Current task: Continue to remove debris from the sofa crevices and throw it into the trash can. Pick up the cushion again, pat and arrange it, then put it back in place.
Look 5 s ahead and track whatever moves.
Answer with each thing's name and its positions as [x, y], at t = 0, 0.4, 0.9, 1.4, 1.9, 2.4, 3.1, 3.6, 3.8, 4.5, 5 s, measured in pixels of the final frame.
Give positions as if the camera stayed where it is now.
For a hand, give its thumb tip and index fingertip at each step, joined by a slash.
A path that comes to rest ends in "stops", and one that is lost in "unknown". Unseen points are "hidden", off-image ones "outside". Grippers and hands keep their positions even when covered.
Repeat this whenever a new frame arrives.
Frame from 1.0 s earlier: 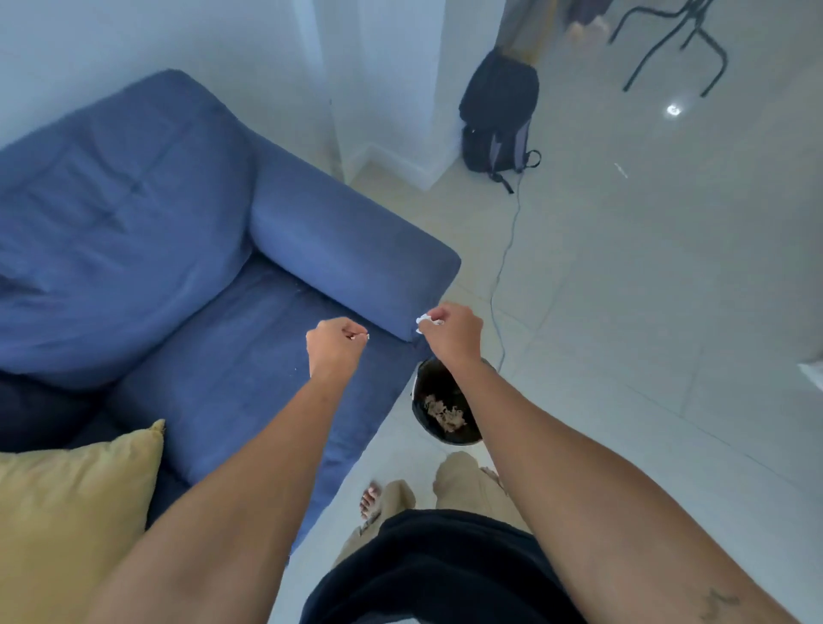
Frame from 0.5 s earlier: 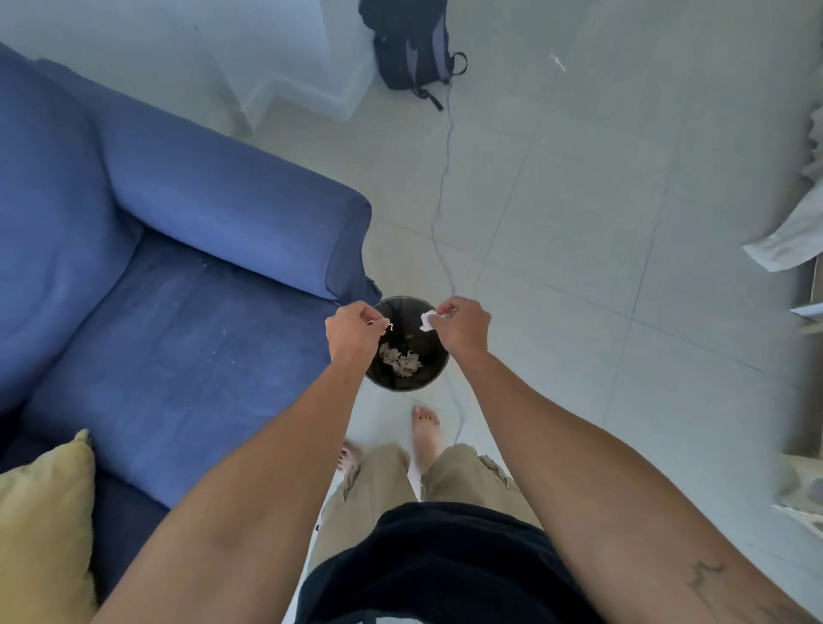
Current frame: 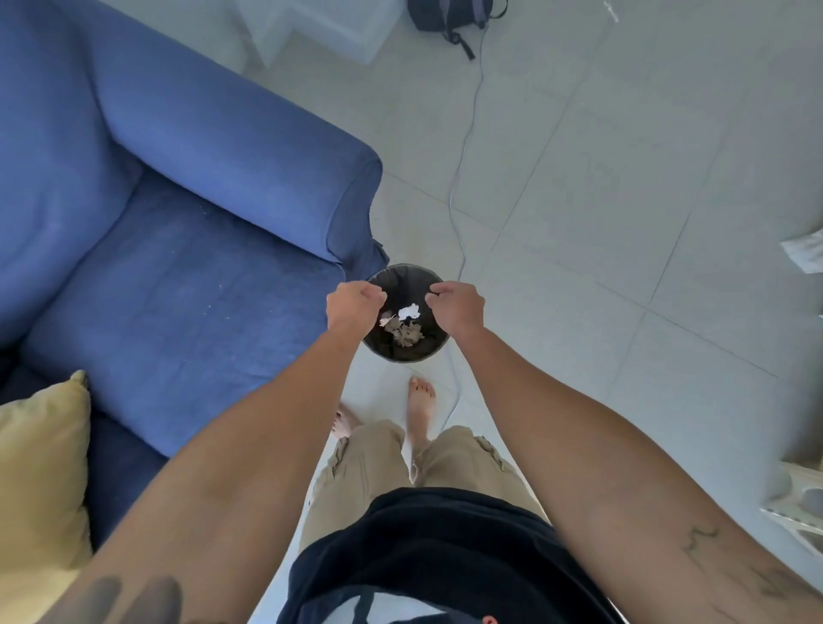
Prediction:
yellow cushion: [39, 495] [39, 495] [39, 495] [39, 495] outside outside outside outside outside outside outside
left hand: [375, 297]/[385, 302] [306, 278]/[303, 292] outside outside outside outside outside outside outside outside outside
right hand: [432, 294]/[431, 289] [387, 254]/[382, 269] [110, 220]/[108, 221] outside outside outside outside outside outside outside outside

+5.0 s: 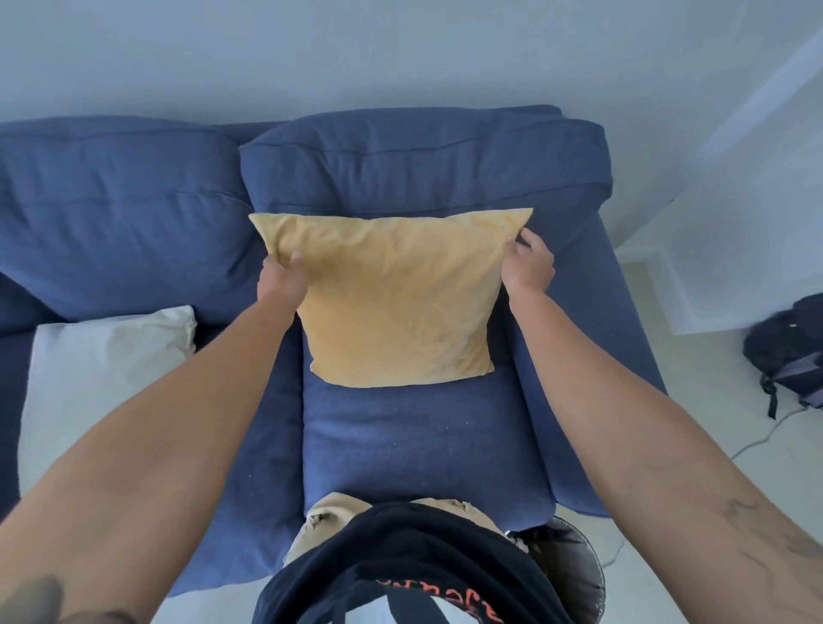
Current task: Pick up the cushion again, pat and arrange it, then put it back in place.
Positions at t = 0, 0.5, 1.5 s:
yellow cushion: [399, 296] [394, 304] [396, 345]
left hand: [295, 252]/[280, 258] [326, 385]/[309, 385] [383, 443]/[359, 422]
right hand: [512, 241]/[517, 230] [484, 348]/[484, 340] [424, 439]/[440, 415]

